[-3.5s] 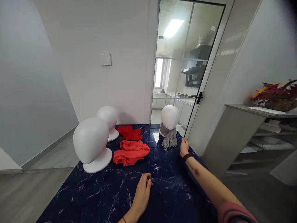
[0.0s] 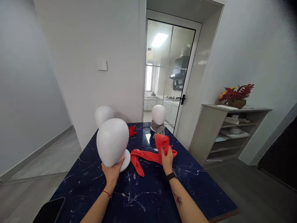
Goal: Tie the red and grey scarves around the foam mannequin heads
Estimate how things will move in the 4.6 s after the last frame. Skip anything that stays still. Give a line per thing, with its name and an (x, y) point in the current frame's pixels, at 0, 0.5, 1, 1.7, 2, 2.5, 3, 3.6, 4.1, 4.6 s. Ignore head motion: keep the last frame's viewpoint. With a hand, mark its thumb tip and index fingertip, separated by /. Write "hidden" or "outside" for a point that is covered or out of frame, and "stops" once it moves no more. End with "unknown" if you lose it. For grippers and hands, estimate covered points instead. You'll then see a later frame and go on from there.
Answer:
white foam mannequin head: hidden (118, 145) (118, 145) (127, 146) stops
coral red scarf: (154, 155) (159, 151) (160, 149) (160, 148) (160, 148) (160, 147) (150, 198) (142, 191) (139, 193) (134, 161)

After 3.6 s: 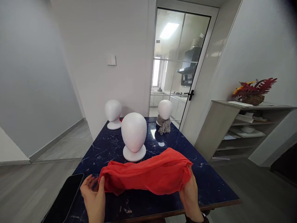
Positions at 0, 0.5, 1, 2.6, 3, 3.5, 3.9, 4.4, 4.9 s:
coral red scarf: (148, 173) (146, 173) (143, 146) (133, 164) (140, 181) (146, 176) (145, 175) (145, 176) (146, 179)
left hand: (105, 175)/(93, 172) (132, 180)/(136, 169) (95, 161)/(102, 148) (97, 160)/(100, 167) (100, 171)/(101, 171) (115, 175)/(121, 174) (123, 168)/(124, 166) (116, 185)/(125, 182) (145, 185)/(148, 173)
right hand: (185, 166)/(180, 163) (170, 160)/(159, 155) (192, 132)/(187, 126) (169, 178)/(164, 175) (169, 174)/(164, 162) (181, 170)/(182, 170) (169, 164)/(166, 154) (173, 176)/(169, 176) (150, 176)/(147, 166)

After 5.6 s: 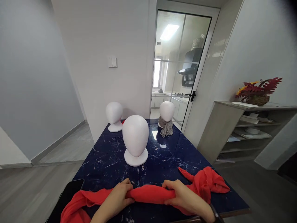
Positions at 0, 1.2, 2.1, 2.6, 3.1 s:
coral red scarf: (149, 194) (155, 155) (147, 105) (156, 163) (150, 169)
left hand: (132, 200)/(132, 198) (125, 185)/(129, 189) (110, 130)/(112, 122) (124, 158)/(126, 157) (136, 160)/(139, 157)
right hand: (166, 201)/(163, 194) (162, 146)/(156, 145) (155, 103)/(149, 105) (148, 144)/(149, 148) unknown

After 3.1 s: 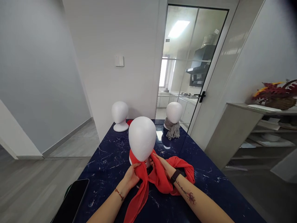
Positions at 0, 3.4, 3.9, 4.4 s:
coral red scarf: (155, 174) (130, 162) (133, 166) (141, 169)
left hand: (142, 163)/(145, 160) (141, 161)/(146, 163) (142, 164)/(144, 160) (132, 158)/(143, 156)

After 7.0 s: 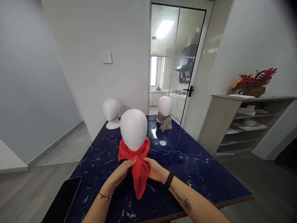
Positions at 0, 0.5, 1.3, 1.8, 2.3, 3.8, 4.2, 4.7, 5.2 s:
coral red scarf: (137, 161) (136, 161) (135, 158) (134, 155) (135, 155) (135, 154) (135, 155) (136, 156) (134, 158)
left hand: (136, 160)/(137, 166) (135, 165)/(134, 160) (131, 157)/(133, 152) (140, 164)/(140, 164) (137, 158)/(139, 164) (126, 160)/(123, 153) (123, 164)/(124, 157) (132, 158)/(130, 151) (134, 160)/(134, 155)
right hand: (140, 159)/(137, 163) (140, 173)/(140, 167) (139, 169)/(137, 166) (140, 160)/(141, 159) (144, 162)/(144, 154) (152, 144)/(151, 145) (159, 138)/(159, 139) (148, 151)/(144, 150) (131, 179)/(128, 181)

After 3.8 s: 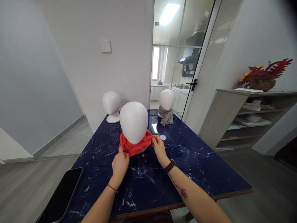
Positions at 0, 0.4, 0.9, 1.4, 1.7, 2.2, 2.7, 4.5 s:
left hand: (126, 153)/(123, 146) (124, 156)/(124, 150) (132, 151)/(130, 144) (135, 153)/(135, 148) (134, 149)/(134, 148) (136, 153)/(132, 160) (139, 159)/(135, 166) (144, 175)/(141, 178)
right hand: (153, 137)/(151, 138) (160, 132)/(160, 132) (149, 145)/(144, 143) (132, 171)/(129, 173) (139, 166)/(135, 166) (149, 140)/(149, 140) (150, 140)/(152, 138) (148, 145)/(150, 143)

